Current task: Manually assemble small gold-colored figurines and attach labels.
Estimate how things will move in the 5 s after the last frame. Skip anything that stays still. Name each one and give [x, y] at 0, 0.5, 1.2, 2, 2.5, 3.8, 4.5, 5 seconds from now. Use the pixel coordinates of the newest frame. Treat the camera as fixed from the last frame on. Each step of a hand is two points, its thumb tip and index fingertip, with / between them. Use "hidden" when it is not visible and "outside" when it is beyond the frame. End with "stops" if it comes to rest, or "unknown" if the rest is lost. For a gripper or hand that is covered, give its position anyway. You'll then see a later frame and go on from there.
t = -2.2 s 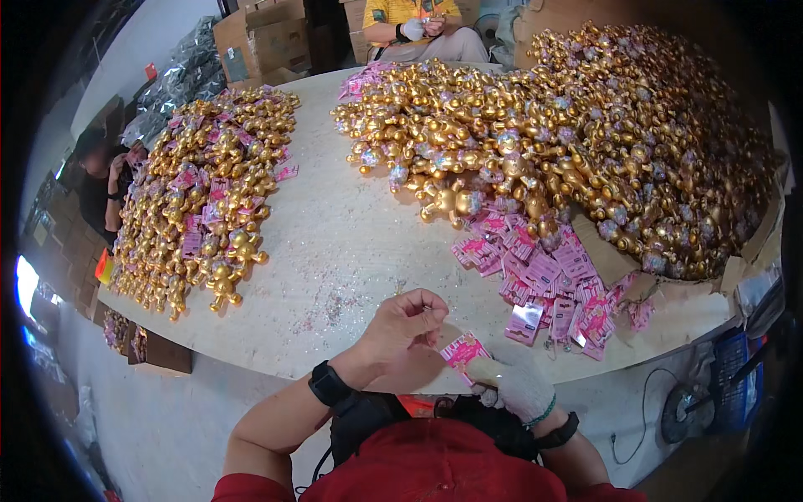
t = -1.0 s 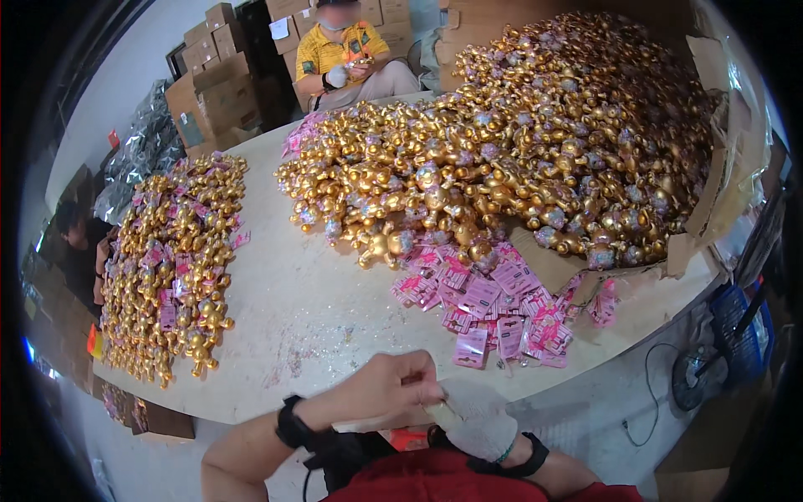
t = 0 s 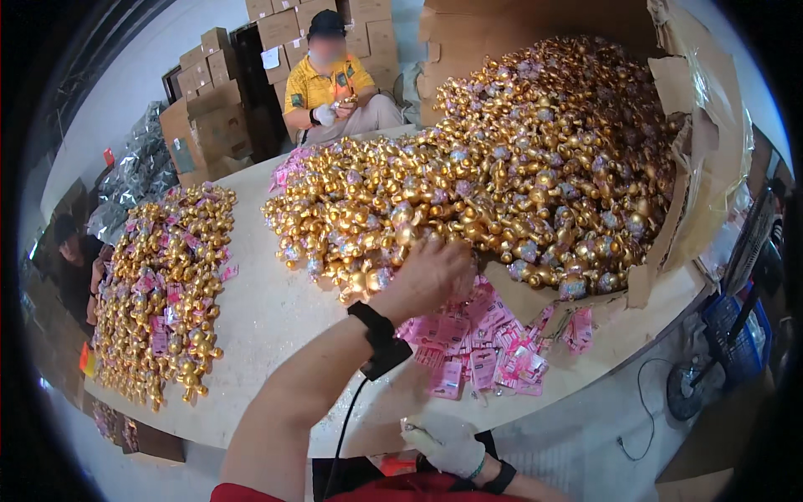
gold bear figurine: hidden [321, 420] [368, 491] [386, 501] outside [219, 374] hidden hidden
left hand: [446, 288]/[467, 260] [323, 427]/[329, 396] outside/[382, 480] outside/[392, 494] outside/[394, 496] [220, 357]/[222, 349] [256, 331]/[249, 310] [350, 303]/[344, 288]
right hand: [409, 436]/[407, 424] [409, 438]/[407, 428] [400, 490]/[410, 483] [411, 501]/[423, 496] outside/[428, 499] [417, 431]/[412, 425] [423, 431]/[418, 430] [410, 433]/[406, 426]

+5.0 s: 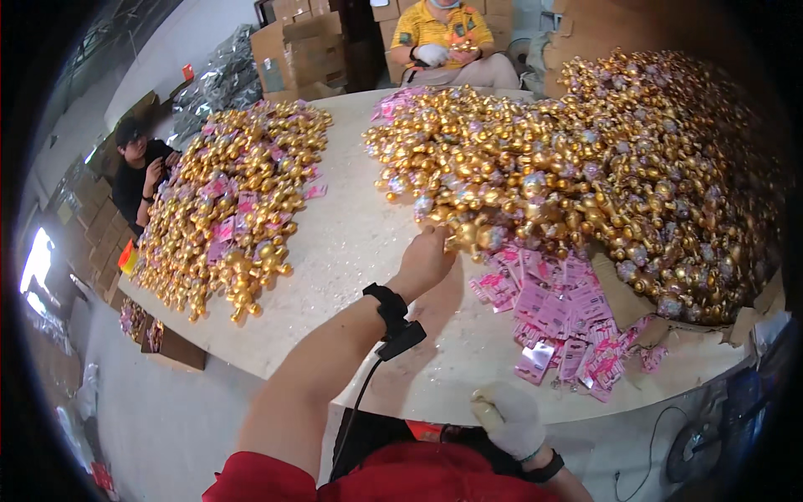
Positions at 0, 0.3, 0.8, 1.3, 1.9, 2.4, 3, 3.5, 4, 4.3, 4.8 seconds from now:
pink label card: hidden hidden [490, 291] [449, 342] [435, 385] [420, 431] hidden hidden hidden hidden hidden
left hand: [449, 254]/[446, 238] [448, 255]/[442, 240] [487, 275]/[485, 265] [446, 321]/[449, 319] [442, 404]/[446, 401] [415, 434]/[416, 438] [441, 448]/[444, 428] [474, 273]/[488, 226] [527, 203]/[511, 170] [483, 208]/[471, 173] [379, 214]/[378, 207]
right hand: [480, 408]/[479, 400] [472, 412]/[471, 401] [472, 410]/[470, 398] [488, 385]/[489, 370] [467, 377]/[465, 373] [464, 447]/[483, 400] [438, 449]/[444, 434] [462, 409]/[459, 396] [462, 425]/[462, 409] [469, 423]/[467, 410] [470, 422]/[475, 418]

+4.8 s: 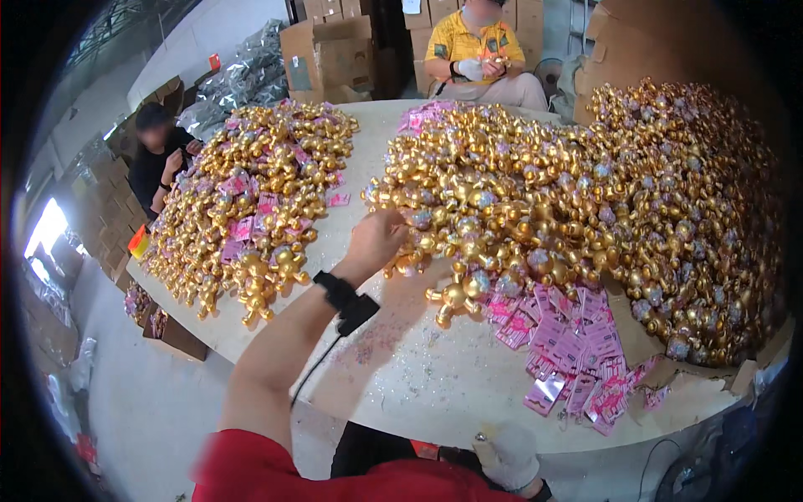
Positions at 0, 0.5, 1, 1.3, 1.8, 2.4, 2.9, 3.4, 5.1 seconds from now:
gold bear figurine: [457, 296] [472, 287] [391, 305] [399, 402] [402, 471] [411, 481] [412, 469] [430, 463] [412, 447]
left hand: [408, 231]/[408, 224] [471, 311]/[462, 283] [395, 309]/[415, 299] [397, 421]/[416, 394] [400, 491]/[415, 462] [404, 496]/[422, 469] [409, 487]/[425, 462] [420, 481]/[437, 456] [403, 467]/[427, 432]
right hand: [477, 444]/[481, 441] [482, 438]/[483, 427] [485, 433]/[488, 429] [470, 450]/[469, 440] [443, 482]/[449, 476] [441, 488]/[454, 486] [459, 482]/[453, 479] [467, 472]/[459, 472] [462, 423]/[462, 427]

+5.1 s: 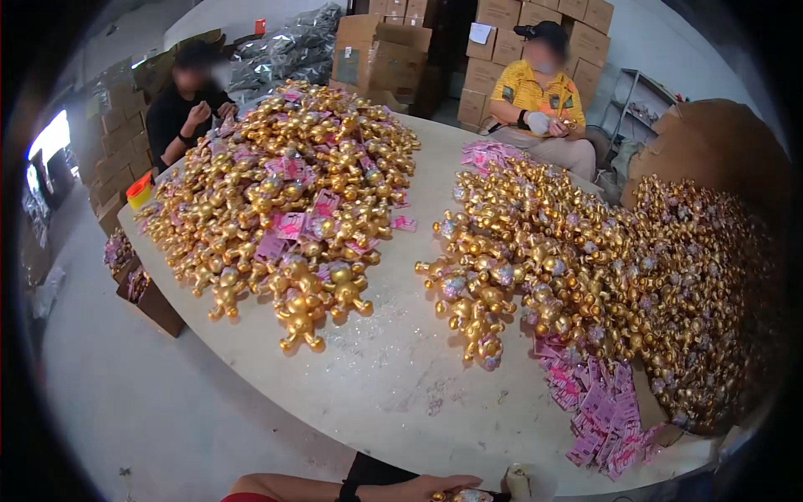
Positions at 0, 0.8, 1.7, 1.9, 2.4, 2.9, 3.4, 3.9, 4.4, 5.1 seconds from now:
gold bear figurine: [462, 496] [460, 474] [464, 463] [463, 469] [453, 478] [465, 482] outside outside outside outside
left hand: outside/[478, 482] [466, 482]/[466, 472] [469, 468]/[470, 455] [472, 474]/[473, 462] [460, 487]/[456, 468] [470, 496]/[471, 481] outside/[458, 494] outside outside outside
right hand: [516, 475]/[512, 478] [503, 469]/[506, 462] [520, 462]/[515, 458] [520, 461]/[518, 457] [504, 498]/[506, 491] [514, 486]/[512, 480] outside outside outside outside

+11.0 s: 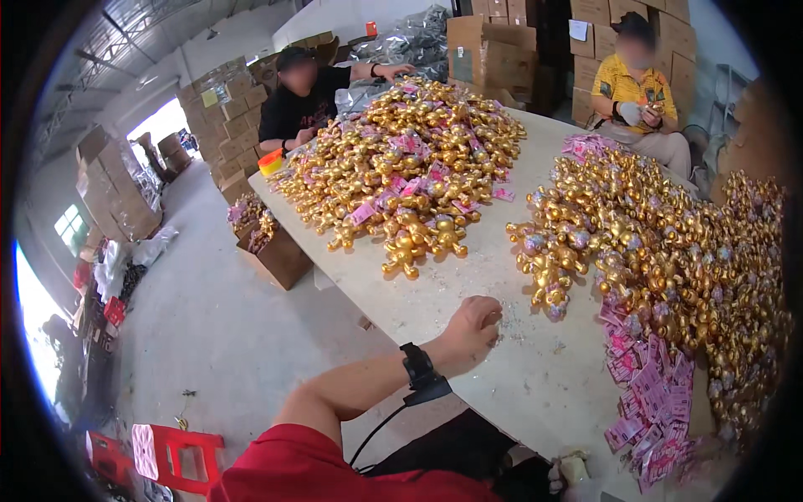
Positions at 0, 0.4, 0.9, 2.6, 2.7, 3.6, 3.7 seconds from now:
pink label card: hidden hidden hidden [560, 392] [552, 400] [539, 363] [528, 355]
left hand: [492, 332]/[498, 314] [483, 330]/[491, 316] [480, 324]/[485, 310] [545, 385]/[551, 389] [539, 392]/[544, 397] [529, 369]/[542, 364] [523, 359]/[534, 351]
right hand: [567, 458]/[560, 461] [571, 447]/[562, 451] [557, 453]/[561, 442] [570, 433]/[572, 411] [544, 432]/[555, 406] [553, 375]/[552, 366] [544, 360]/[541, 349]

